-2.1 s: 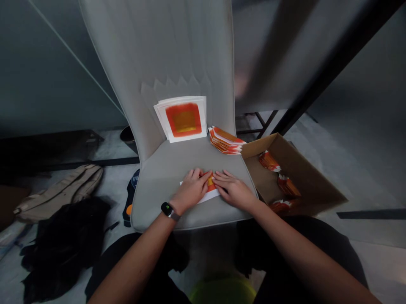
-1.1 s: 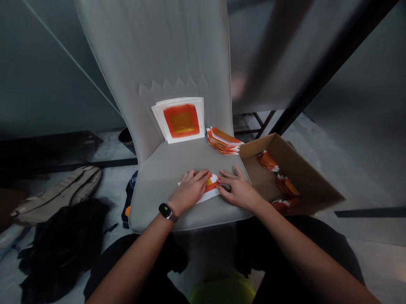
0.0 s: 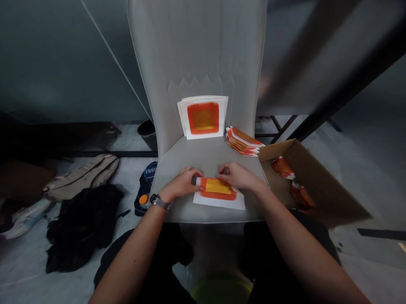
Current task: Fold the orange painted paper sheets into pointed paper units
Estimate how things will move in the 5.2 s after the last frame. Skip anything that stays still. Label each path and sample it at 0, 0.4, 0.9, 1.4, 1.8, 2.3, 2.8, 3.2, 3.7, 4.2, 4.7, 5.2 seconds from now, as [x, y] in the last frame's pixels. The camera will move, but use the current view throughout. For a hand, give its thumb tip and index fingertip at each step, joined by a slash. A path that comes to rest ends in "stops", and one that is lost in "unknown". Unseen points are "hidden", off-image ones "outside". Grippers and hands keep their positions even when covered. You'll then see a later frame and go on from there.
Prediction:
orange and gold painted paper sheet: [218, 192] [220, 194] [208, 187] [211, 192] [212, 193] [211, 193] [211, 193] [212, 194] [212, 192] [213, 192] [216, 188] [216, 188]
left hand: [202, 187]/[202, 178] [209, 197]/[207, 181] [195, 181]/[195, 170] [201, 187]/[203, 177] [197, 180]/[197, 170] [197, 180]/[201, 172] [197, 180]/[200, 172] [197, 182]/[202, 174] [199, 182]/[202, 175] [202, 182]/[201, 178] [203, 186]/[205, 180] [204, 186]/[207, 180]
right hand: [219, 177]/[220, 178] [214, 184]/[218, 181] [211, 177]/[213, 178] [205, 173]/[201, 172] [209, 178]/[201, 179] [208, 177]/[199, 174] [208, 177]/[199, 175] [212, 178]/[198, 175] [215, 181]/[210, 176] [225, 192]/[229, 188] [225, 191]/[219, 183] [232, 192]/[219, 183]

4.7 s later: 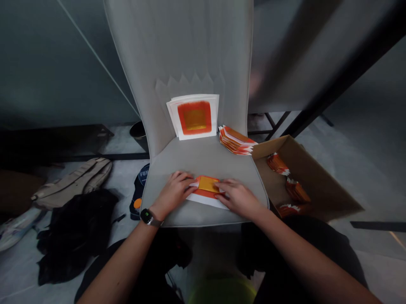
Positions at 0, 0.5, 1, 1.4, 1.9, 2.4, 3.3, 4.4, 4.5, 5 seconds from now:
left hand: [196, 188]/[198, 182] [198, 188]/[200, 182] [198, 183]/[199, 178] [202, 186]/[198, 186] [198, 189]/[197, 179] [191, 174]/[190, 172] [221, 221]/[219, 195] [225, 197]/[222, 201] [224, 197]/[222, 202] [223, 201]/[221, 189]
right hand: [219, 192]/[213, 184] [226, 193]/[213, 184] [227, 186]/[220, 183] [224, 190]/[222, 182] [225, 185]/[221, 184] [226, 182]/[225, 179] [231, 199]/[227, 198] [230, 192]/[227, 191] [228, 191]/[226, 191] [230, 199]/[229, 194]

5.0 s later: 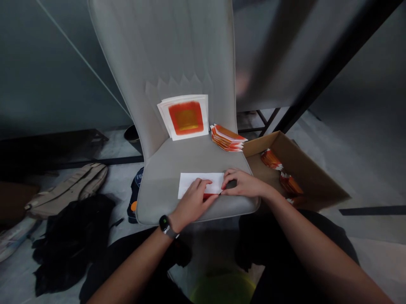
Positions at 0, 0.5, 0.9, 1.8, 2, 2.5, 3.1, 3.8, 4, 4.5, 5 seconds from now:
orange and gold painted paper sheet: [202, 185] [203, 185] [201, 186] [201, 185] [201, 185] [201, 185] [201, 185] [203, 186] [203, 186] [200, 169] [187, 159]
left hand: [216, 197]/[213, 186] [206, 199]/[206, 187] [216, 201]/[214, 196] [217, 201]/[218, 194] [217, 208]/[219, 193] [219, 206]/[219, 195] [215, 201]/[219, 193] [207, 198]/[205, 190] [208, 198]/[207, 187] [203, 173]/[200, 174] [183, 150]/[183, 151]
right hand: [222, 194]/[221, 190] [223, 192]/[220, 191] [218, 189]/[215, 187] [220, 187]/[218, 187] [221, 187]/[220, 187] [223, 186]/[219, 185] [222, 188]/[216, 189] [222, 203]/[222, 196] [220, 199]/[219, 190] [215, 153]/[216, 154] [199, 153]/[201, 153]

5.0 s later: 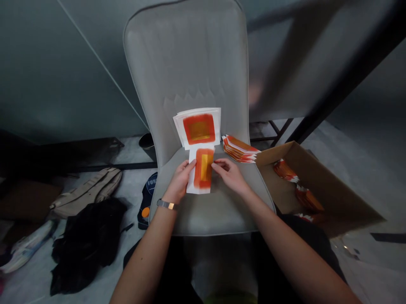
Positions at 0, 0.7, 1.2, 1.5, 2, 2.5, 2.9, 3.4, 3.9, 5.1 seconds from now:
orange and gold painted paper sheet: [201, 170] [205, 176] [208, 178] [208, 177] [208, 171] [209, 166] [215, 165] [210, 158] [210, 174] [216, 190]
left hand: [198, 160]/[197, 162] [200, 165]/[196, 165] [203, 175]/[197, 163] [211, 181]/[207, 172] [204, 170]/[205, 171] [202, 164]/[202, 162] [207, 169]/[205, 166] [195, 162]/[197, 159] [205, 189]/[209, 188] [218, 210]/[218, 192]
right hand: [213, 164]/[214, 163] [220, 164]/[222, 163] [214, 168]/[218, 165] [214, 166]/[214, 167] [213, 168]/[214, 165] [213, 167]/[216, 160] [219, 164]/[221, 159] [223, 162]/[235, 143] [221, 181]/[217, 182] [232, 197]/[227, 195]

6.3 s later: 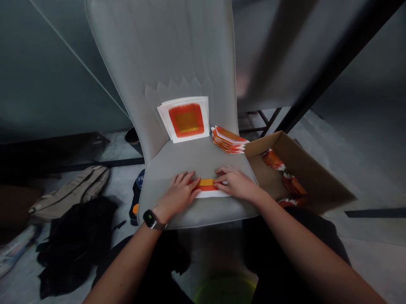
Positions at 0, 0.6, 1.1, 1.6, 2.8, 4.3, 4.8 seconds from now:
orange and gold painted paper sheet: [208, 187] [208, 189] [207, 180] [207, 182] [208, 182] [208, 176] [206, 176]
left hand: [201, 192]/[202, 181] [204, 192]/[204, 187] [202, 183]/[205, 176] [203, 181]/[203, 175] [207, 193]/[206, 178] [205, 185]/[206, 178] [217, 191]/[215, 184]
right hand: [216, 185]/[213, 184] [213, 193]/[210, 186] [215, 177]/[212, 164] [214, 183]/[211, 179] [219, 184]/[215, 179] [223, 179]/[219, 174] [227, 189]/[222, 181]

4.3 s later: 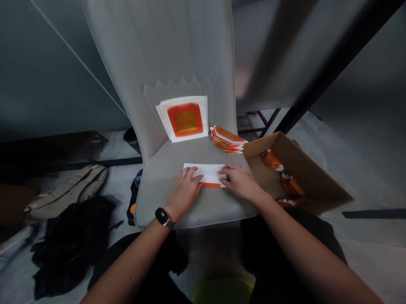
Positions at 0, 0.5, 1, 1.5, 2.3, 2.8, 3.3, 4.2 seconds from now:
left hand: [203, 185]/[204, 178] [215, 191]/[213, 183] [218, 185]/[219, 177] [218, 189]/[220, 185] [202, 192]/[206, 182] [187, 187]/[189, 181] [189, 191]/[191, 182] [201, 192]/[202, 190]
right hand: [221, 179]/[217, 174] [225, 189]/[220, 180] [221, 178]/[219, 177] [222, 178]/[221, 177] [224, 175]/[218, 172] [204, 186]/[200, 179] [215, 184]/[204, 185] [205, 192]/[204, 193]

